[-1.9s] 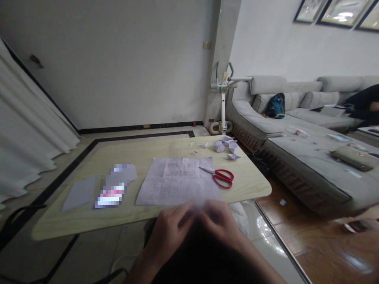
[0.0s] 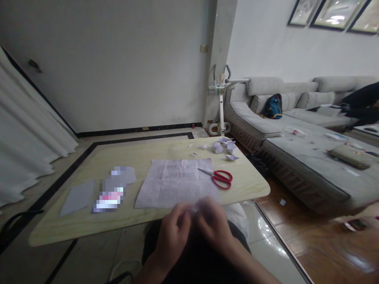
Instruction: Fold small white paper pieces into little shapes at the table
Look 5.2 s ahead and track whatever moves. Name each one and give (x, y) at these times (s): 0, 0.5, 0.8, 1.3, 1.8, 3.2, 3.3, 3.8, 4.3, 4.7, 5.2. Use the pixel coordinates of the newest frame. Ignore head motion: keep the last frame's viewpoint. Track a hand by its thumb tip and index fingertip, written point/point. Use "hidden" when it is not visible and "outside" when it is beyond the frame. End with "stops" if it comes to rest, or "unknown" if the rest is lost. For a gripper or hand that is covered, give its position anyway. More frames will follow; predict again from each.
left hand: (187, 212)/(193, 209) (189, 209)/(190, 210) (191, 210)/(190, 205) (192, 208)/(194, 210) (190, 210)/(194, 215) (189, 210)/(191, 214) (188, 208)/(191, 212) (194, 214)/(195, 222) (191, 215)/(190, 226) stops
right hand: (199, 213)/(199, 216) (201, 215)/(196, 214) (199, 210)/(197, 208) (196, 207)/(199, 212) (194, 209)/(196, 214) (196, 206)/(198, 213) (194, 208)/(197, 214) (199, 204)/(201, 210) (197, 208)/(200, 216) (195, 210)/(199, 221) (195, 210)/(199, 222)

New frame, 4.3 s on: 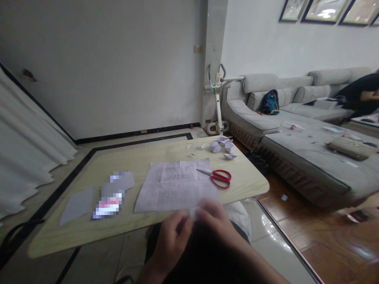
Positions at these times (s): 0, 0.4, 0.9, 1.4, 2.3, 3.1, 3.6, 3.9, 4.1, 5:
left hand: (190, 217)/(191, 228) (189, 215)/(191, 226) (190, 216)/(190, 228) (186, 206)/(189, 222) (189, 211)/(191, 220) (187, 212)/(192, 215) stops

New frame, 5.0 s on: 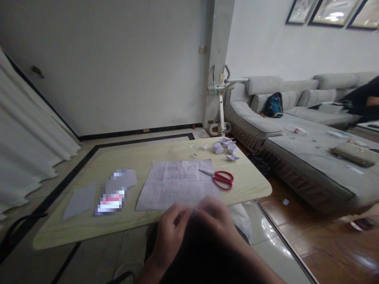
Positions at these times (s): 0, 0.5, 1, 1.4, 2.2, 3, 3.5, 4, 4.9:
left hand: (189, 209)/(193, 215) (187, 206)/(190, 210) (180, 200)/(185, 201) (184, 198)/(186, 204) (188, 213)/(191, 215) (189, 210)/(190, 216) (187, 208)/(188, 214) (188, 209)/(192, 213) (187, 205)/(186, 218)
right hand: (196, 210)/(200, 217) (196, 207)/(199, 214) (200, 207)/(203, 214) (201, 206)/(203, 214) (206, 211)/(205, 217) (195, 211)/(195, 216) (193, 213)/(195, 214) (195, 209)/(196, 214) (198, 206)/(202, 219)

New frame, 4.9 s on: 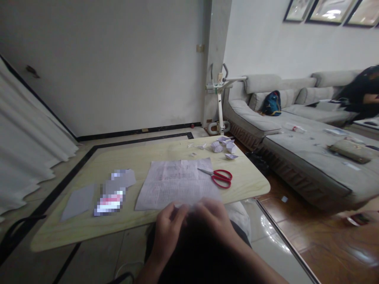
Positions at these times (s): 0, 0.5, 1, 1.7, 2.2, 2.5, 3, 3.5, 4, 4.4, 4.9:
small white folded paper piece: (189, 207) (191, 207) (193, 209) (192, 209) (197, 207) (197, 205) (194, 208) (193, 207) (195, 204) stops
left hand: (186, 204)/(186, 216) (184, 203)/(186, 220) (185, 207)/(184, 222) (192, 212)/(192, 209) (195, 213)/(197, 208) (194, 212)/(198, 208) (197, 213)/(195, 210) (195, 214)/(197, 209) (194, 212)/(197, 207) (193, 212)/(196, 206) (196, 212)/(198, 209)
right hand: (197, 204)/(201, 218) (195, 205)/(198, 215) (192, 210)/(195, 217) (198, 205)/(204, 214) (194, 209)/(203, 210) (196, 207)/(202, 210) stops

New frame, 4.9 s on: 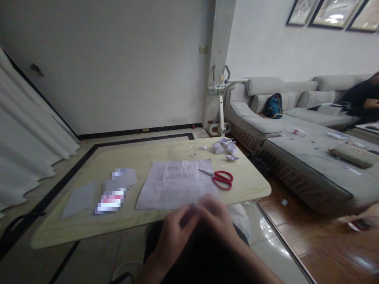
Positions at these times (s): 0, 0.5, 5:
left hand: (197, 213)/(199, 209) (194, 210)/(198, 207) (184, 216)/(187, 205)
right hand: (197, 207)/(200, 210) (198, 206)/(199, 210) (207, 208)/(207, 214)

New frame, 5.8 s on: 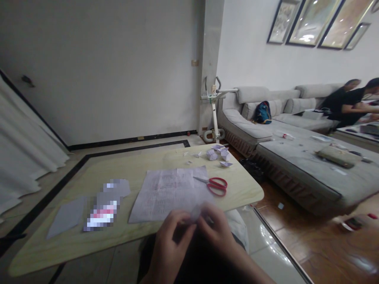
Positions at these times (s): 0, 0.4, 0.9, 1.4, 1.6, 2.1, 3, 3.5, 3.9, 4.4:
small white folded paper piece: (194, 216) (192, 216) (192, 217) (192, 218) (192, 221) (190, 226) (182, 225) (186, 228) stops
left hand: (190, 224)/(190, 219) (188, 221)/(188, 225) (188, 222)/(189, 224) (187, 224)/(188, 231) (183, 222)/(188, 223) (187, 228)/(193, 227) (181, 224)/(184, 229) (183, 229)/(186, 234) stops
right hand: (199, 216)/(204, 224) (195, 221)/(195, 226) (193, 222)/(195, 227) (197, 223)/(201, 228) (199, 223)/(199, 227) (195, 226)/(196, 231) (191, 230)/(191, 235) (191, 231)/(192, 237) (191, 229)/(194, 237) (191, 225)/(197, 234)

